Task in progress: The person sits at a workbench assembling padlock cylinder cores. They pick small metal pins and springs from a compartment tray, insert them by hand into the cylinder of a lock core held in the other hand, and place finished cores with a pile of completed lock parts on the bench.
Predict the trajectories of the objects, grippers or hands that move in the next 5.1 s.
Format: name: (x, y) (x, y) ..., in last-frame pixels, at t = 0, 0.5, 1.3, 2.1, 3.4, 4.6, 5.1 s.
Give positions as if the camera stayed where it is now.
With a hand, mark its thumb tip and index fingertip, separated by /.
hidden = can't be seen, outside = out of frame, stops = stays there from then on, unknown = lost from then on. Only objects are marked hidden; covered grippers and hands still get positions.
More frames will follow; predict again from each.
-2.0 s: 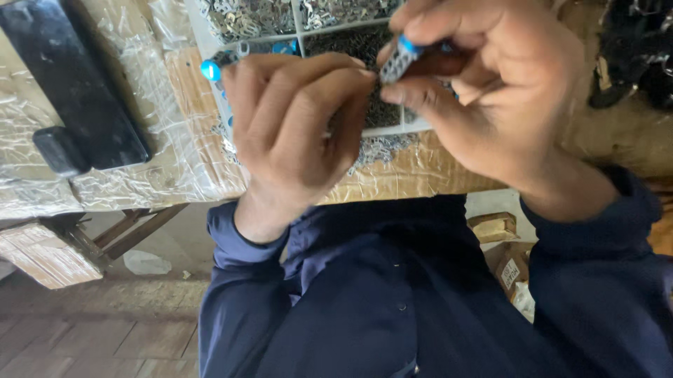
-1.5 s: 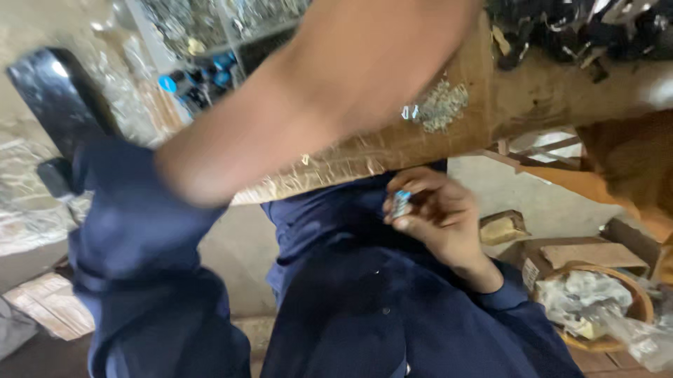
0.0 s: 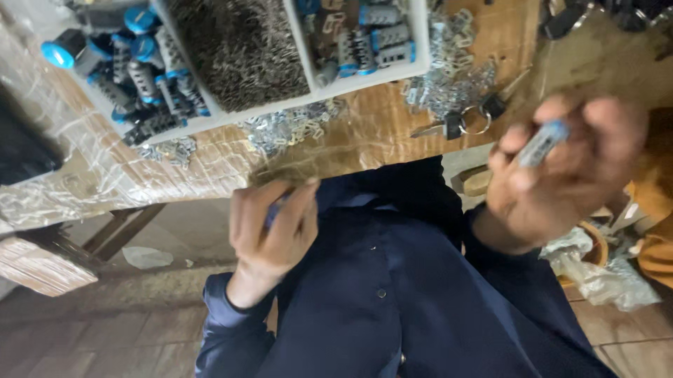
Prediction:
grey lock core with blue cap: (543, 144) (324, 233) (338, 227) (338, 213) (322, 218) (348, 215) (367, 216)
left hand: (300, 184)/(309, 180) (265, 175)/(227, 148) (275, 183)/(244, 152) (315, 216)/(310, 213) (297, 209)/(278, 193) (343, 231)/(347, 224) (365, 218)/(355, 215)
right hand: (526, 175)/(589, 106) (335, 249)/(323, 224) (342, 237)/(336, 212) (343, 226)/(334, 196) (335, 239)/(315, 207) (360, 233)/(354, 205) (376, 233)/(372, 203)

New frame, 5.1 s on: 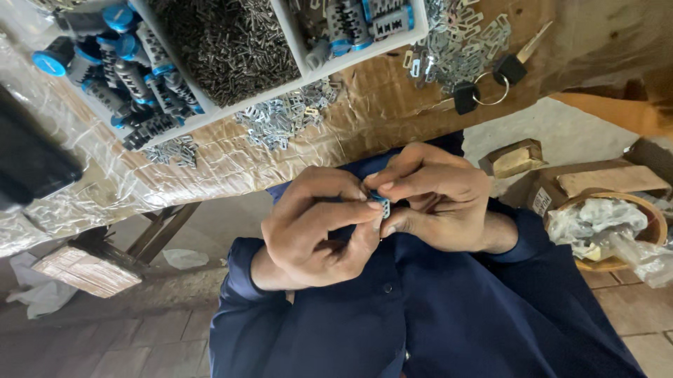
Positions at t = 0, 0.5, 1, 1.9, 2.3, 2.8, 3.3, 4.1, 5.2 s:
grey lock core with blue cap: (382, 205) (377, 227) (481, 191) (410, 186) (394, 188) (385, 216) (402, 210) (375, 194) (348, 203)
left hand: (380, 207)/(367, 204) (373, 237)/(354, 213) (391, 133)/(392, 91) (342, 189)/(340, 188) (385, 200)/(380, 196) (380, 222)/(383, 215) (396, 210)/(402, 192) (365, 214)/(360, 201) (342, 225)/(334, 219)
right hand: (393, 222)/(386, 191) (389, 243)/(384, 216) (472, 212)/(491, 172) (409, 205)/(412, 167) (400, 202)/(399, 167) (396, 227)/(385, 199) (411, 226)/(403, 196) (383, 209)/(375, 177) (357, 228)/(344, 195)

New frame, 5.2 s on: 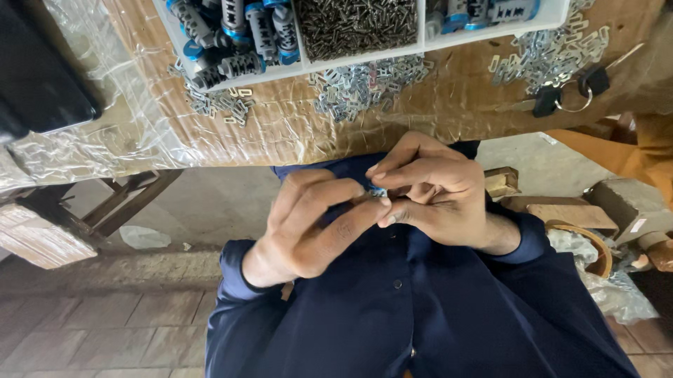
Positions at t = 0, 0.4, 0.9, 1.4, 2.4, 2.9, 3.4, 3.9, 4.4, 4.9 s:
grey lock core with blue cap: (380, 194) (434, 186) (391, 183) (385, 196) (388, 197) (385, 185) (404, 219) (573, 155) (377, 199) (390, 227)
pair of black-headed keys on ring: (573, 97) (573, 97) (573, 97) (573, 97) (573, 97) (573, 97) (573, 97) (440, 172) (336, 231) (375, 263)
left hand: (374, 215)/(373, 206) (385, 161)/(382, 134) (337, 180)/(329, 180) (376, 194)/(363, 192) (327, 152)/(271, 111) (351, 194)/(347, 191) (411, 229)/(410, 190) (512, 152)/(518, 128) (361, 216)/(336, 200) (375, 251)/(388, 237)
right hand: (383, 221)/(379, 185) (429, 208)/(433, 168) (396, 204)/(396, 164) (388, 209)/(389, 174) (390, 214)/(387, 179) (391, 205)/(389, 163) (415, 233)/(409, 197) (565, 160)/(570, 152) (391, 195)/(394, 168) (399, 230)/(399, 192)

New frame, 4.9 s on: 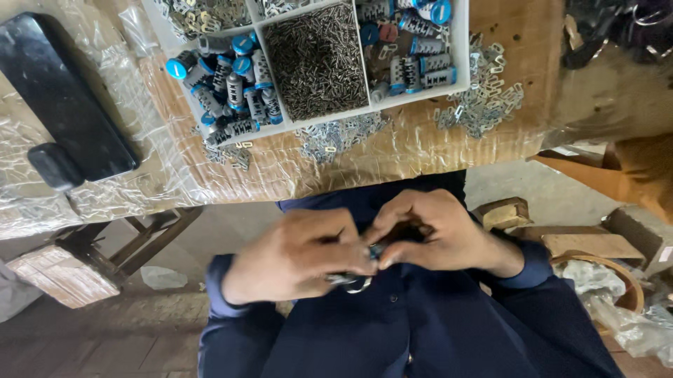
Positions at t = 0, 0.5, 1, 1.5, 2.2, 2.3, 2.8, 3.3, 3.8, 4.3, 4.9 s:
grey lock core with blue cap: hidden hidden (448, 8) (342, 36) (369, 27) (367, 33) (356, 60) (359, 60) (364, 41) (352, 73) (353, 66)
left hand: (361, 273)/(369, 259) (333, 51)/(321, 41) (349, 59)/(331, 39) (338, 72)/(323, 56) (341, 71)/(330, 48) (341, 71)/(329, 50) (337, 66)/(326, 51) (334, 64)/(309, 50) (342, 53)/(324, 37) (345, 75)/(323, 66) (332, 76)/(299, 61)
right hand: (386, 255)/(384, 220) (468, 54)/(490, 14) (447, 34)/outside (367, 33)/(348, 12) (373, 52)/outside (369, 58)/(374, 5) (356, 72)/(365, 25) (361, 76)/(369, 29) (371, 67)/(377, 9) (354, 87)/(362, 48) (353, 81)/(364, 31)

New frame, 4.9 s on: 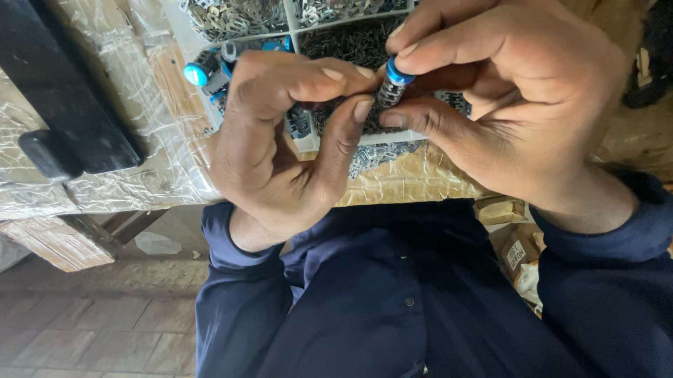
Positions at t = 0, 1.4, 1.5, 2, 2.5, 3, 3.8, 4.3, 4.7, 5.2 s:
grey lock core with blue cap: (393, 84) (394, 103) (390, 89) (393, 80) (385, 87) (406, 50) (402, 75) (401, 86) (401, 92) (412, 45)
left hand: (370, 95)/(338, 80) (382, 115)/(351, 113) (380, 97)/(353, 88) (364, 92)/(327, 80) (382, 95)/(333, 82) (370, 73)/(364, 58) (364, 90)/(337, 68) (365, 91)/(341, 76) (380, 102)/(360, 98) (372, 69)/(368, 53)
right hand: (390, 98)/(413, 48) (397, 103)/(416, 82) (401, 99)/(421, 73) (404, 101)/(423, 51) (396, 106)/(412, 64) (405, 83)/(428, 21) (401, 91)/(421, 42) (393, 103)/(421, 63) (393, 94)/(415, 74) (410, 79)/(429, 28)

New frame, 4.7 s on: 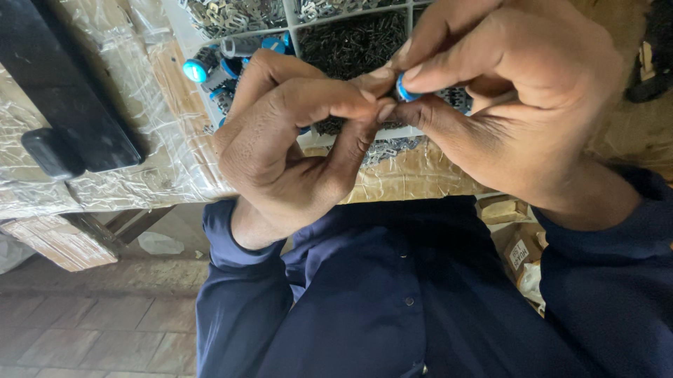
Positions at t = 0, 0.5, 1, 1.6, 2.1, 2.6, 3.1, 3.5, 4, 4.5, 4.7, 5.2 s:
grey lock core with blue cap: (403, 89) (415, 41) (400, 71) (405, 57) (439, 25) (503, 202) (475, 203) (515, 201) (613, 131) (575, 201) (505, 234) (367, 245)
pair of black-headed keys on ring: hidden hidden hidden hidden hidden hidden hidden (382, 244) (568, 160) (546, 164) stops
left hand: (382, 99)/(362, 95) (373, 66)/(369, 49) (372, 87)/(340, 72) (368, 86)/(350, 76) (448, 364)/(491, 376) unknown
right hand: (395, 92)/(418, 71) (412, 76)/(431, 24) (409, 83)/(425, 43) (413, 73)/(426, 33) (451, 61)/(464, 29) (491, 216)/(518, 197) (468, 217)/(488, 197) (506, 212)/(536, 196) (587, 151)/(672, 129) (549, 212)/(623, 171) (487, 255)/(528, 219) (373, 264)/(367, 235)

